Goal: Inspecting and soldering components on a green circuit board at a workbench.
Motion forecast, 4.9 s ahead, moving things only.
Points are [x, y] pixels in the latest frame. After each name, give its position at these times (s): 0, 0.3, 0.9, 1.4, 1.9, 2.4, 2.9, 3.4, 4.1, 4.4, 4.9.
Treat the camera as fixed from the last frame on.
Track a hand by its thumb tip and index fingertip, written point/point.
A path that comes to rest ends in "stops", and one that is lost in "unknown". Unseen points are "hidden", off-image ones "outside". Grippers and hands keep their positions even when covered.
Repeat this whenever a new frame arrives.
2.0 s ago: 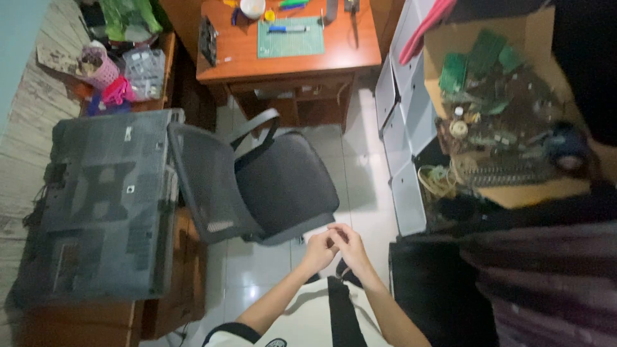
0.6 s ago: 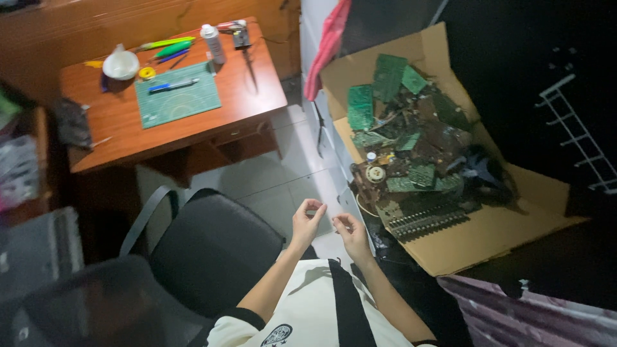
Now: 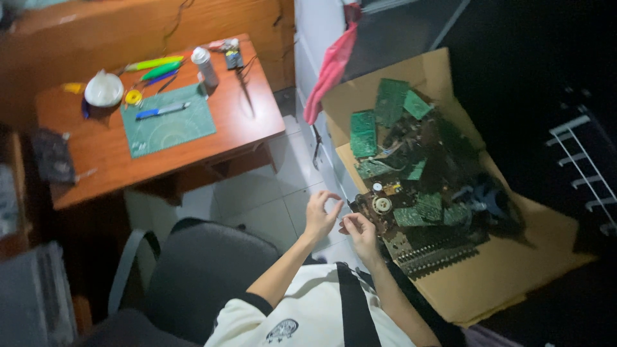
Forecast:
left hand: [343, 200]/[339, 198] [338, 198]/[336, 198] [326, 168]/[326, 165] [292, 127]/[293, 125] [293, 133]/[294, 131] [265, 124]/[269, 118] [261, 142]/[264, 141] [257, 144]/[265, 146] [295, 157]/[291, 166] [315, 161]/[312, 166] [332, 141]/[333, 142]
right hand: [346, 219]/[342, 220] [342, 206]/[339, 208] [330, 174]/[328, 176] [296, 135]/[293, 138] [298, 137]/[295, 141] [274, 130]/[269, 131] [267, 151]/[261, 152] [279, 156]/[269, 157] [312, 164]/[297, 170] [327, 170]/[312, 175] [339, 169]/[326, 174]

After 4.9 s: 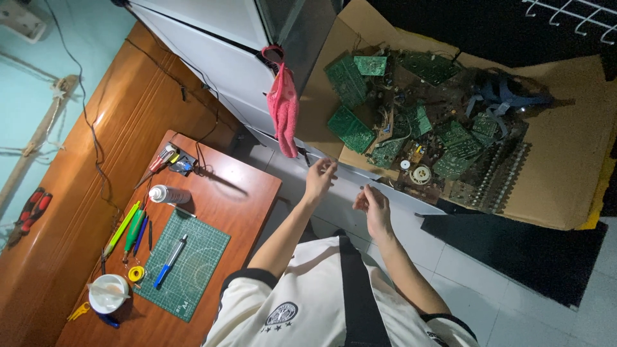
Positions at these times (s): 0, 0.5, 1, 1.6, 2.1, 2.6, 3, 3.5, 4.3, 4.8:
green rectangular circuit board: [351, 129] [351, 129] [352, 130] [344, 133] [344, 160] [333, 182] [314, 190] [244, 223] [160, 266] [155, 277]
left hand: [336, 164]/[335, 162] [339, 146]/[337, 144] [347, 137]/[346, 141] [332, 141]/[331, 144] [330, 168]/[329, 173] [321, 193]/[321, 192] [326, 200]/[304, 183] [263, 231]/[248, 205] [161, 289]/[192, 233] [178, 291]/[169, 251]
right hand: [367, 185]/[361, 199] [361, 169]/[353, 181] [363, 171]/[355, 182] [362, 171]/[354, 181] [361, 173]/[367, 172] [343, 193]/[346, 187] [324, 210]/[330, 205] [251, 262]/[254, 236] [184, 279]/[182, 270] [165, 291]/[165, 260]

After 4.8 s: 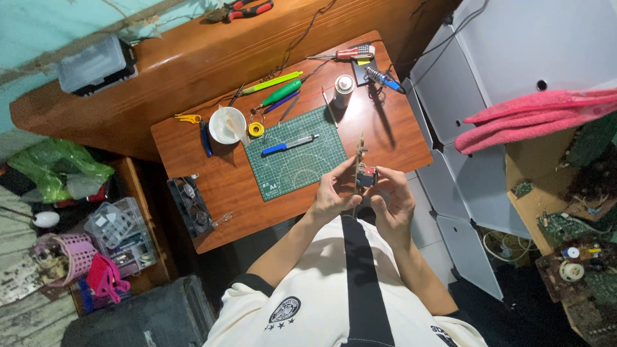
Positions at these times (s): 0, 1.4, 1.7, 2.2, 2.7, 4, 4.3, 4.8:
green rectangular circuit board: [361, 173] [361, 174] [361, 171] [363, 175] [360, 185] [355, 187] [351, 183] [338, 166]
left hand: [366, 201]/[361, 155] [377, 206]/[349, 150] [376, 206]/[346, 150] [376, 210]/[353, 153] [376, 225]/[356, 162] [374, 221]/[350, 160] [369, 215]/[345, 156] [350, 193]/[321, 149]
right hand: [375, 198]/[379, 167] [374, 190]/[367, 166] [376, 188]/[369, 168] [376, 191]/[370, 175] [369, 210]/[370, 183] [363, 211]/[366, 176] [355, 210]/[362, 173] [351, 181]/[352, 154]

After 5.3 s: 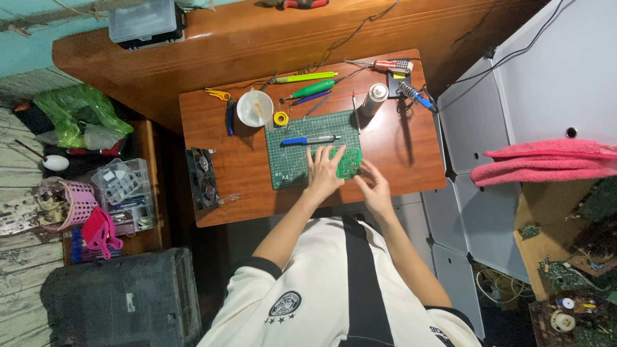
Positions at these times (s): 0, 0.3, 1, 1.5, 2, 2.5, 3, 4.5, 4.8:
green rectangular circuit board: [345, 162] [340, 159] [334, 159] [330, 155] [322, 159] stops
left hand: [340, 182]/[344, 147] [335, 178]/[339, 144] [333, 176]/[331, 147] [332, 168]/[325, 151] [325, 161]/[320, 182] [284, 230]/[294, 242] [275, 298]/[286, 298] [380, 316]/[373, 321] [381, 311]/[382, 314]
right hand: [354, 175]/[363, 157] [343, 181]/[348, 163] [344, 164]/[342, 155] [339, 161]/[337, 156] [337, 160]/[333, 159] [302, 198]/[298, 199] [268, 268]/[267, 271] [322, 344]/[322, 346] outside

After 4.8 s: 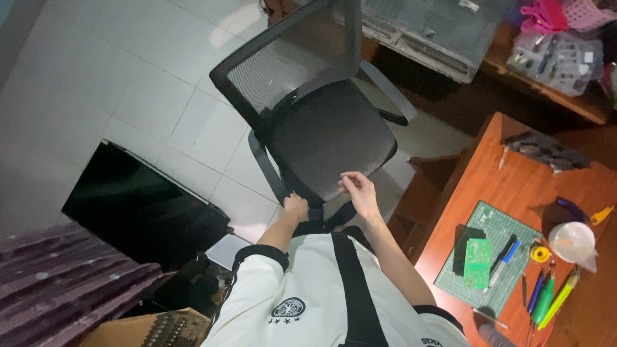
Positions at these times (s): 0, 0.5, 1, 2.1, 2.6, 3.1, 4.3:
black mesh-back office chair: [313, 118] [307, 138] [313, 151] [396, 164] stops
left hand: [304, 210]/[298, 207] [307, 222]/[304, 219] [320, 237]/[316, 228] [475, 249]/[460, 245] [514, 273]/[513, 270] [560, 274]/[544, 257] [495, 241]/[503, 244]
right hand: [345, 179]/[341, 176] [350, 195]/[346, 192] [379, 206]/[375, 201] [480, 254]/[477, 250] [517, 276]/[516, 273] [542, 282]/[542, 279] [509, 247]/[510, 245]

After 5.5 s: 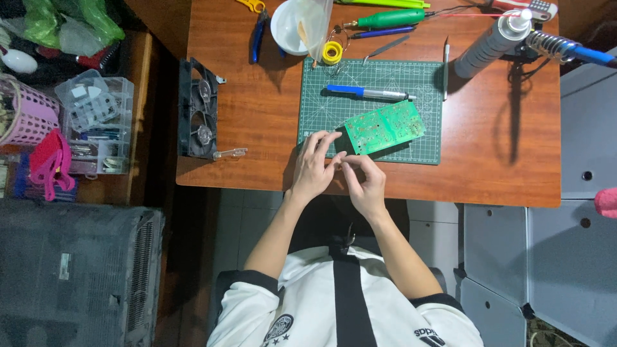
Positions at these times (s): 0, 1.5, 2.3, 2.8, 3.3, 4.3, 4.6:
left hand: [345, 154]/[341, 134] [347, 129]/[338, 114] [343, 116]/[340, 110] [335, 130]/[333, 120] [330, 127]/[326, 118] [332, 134]/[326, 123] [331, 133]/[325, 121]
right hand: [343, 164]/[339, 160] [409, 128]/[413, 116] [415, 122]/[423, 109] [418, 126]/[423, 112] [428, 122]/[434, 112] [427, 126]/[430, 115] [429, 126]/[427, 114]

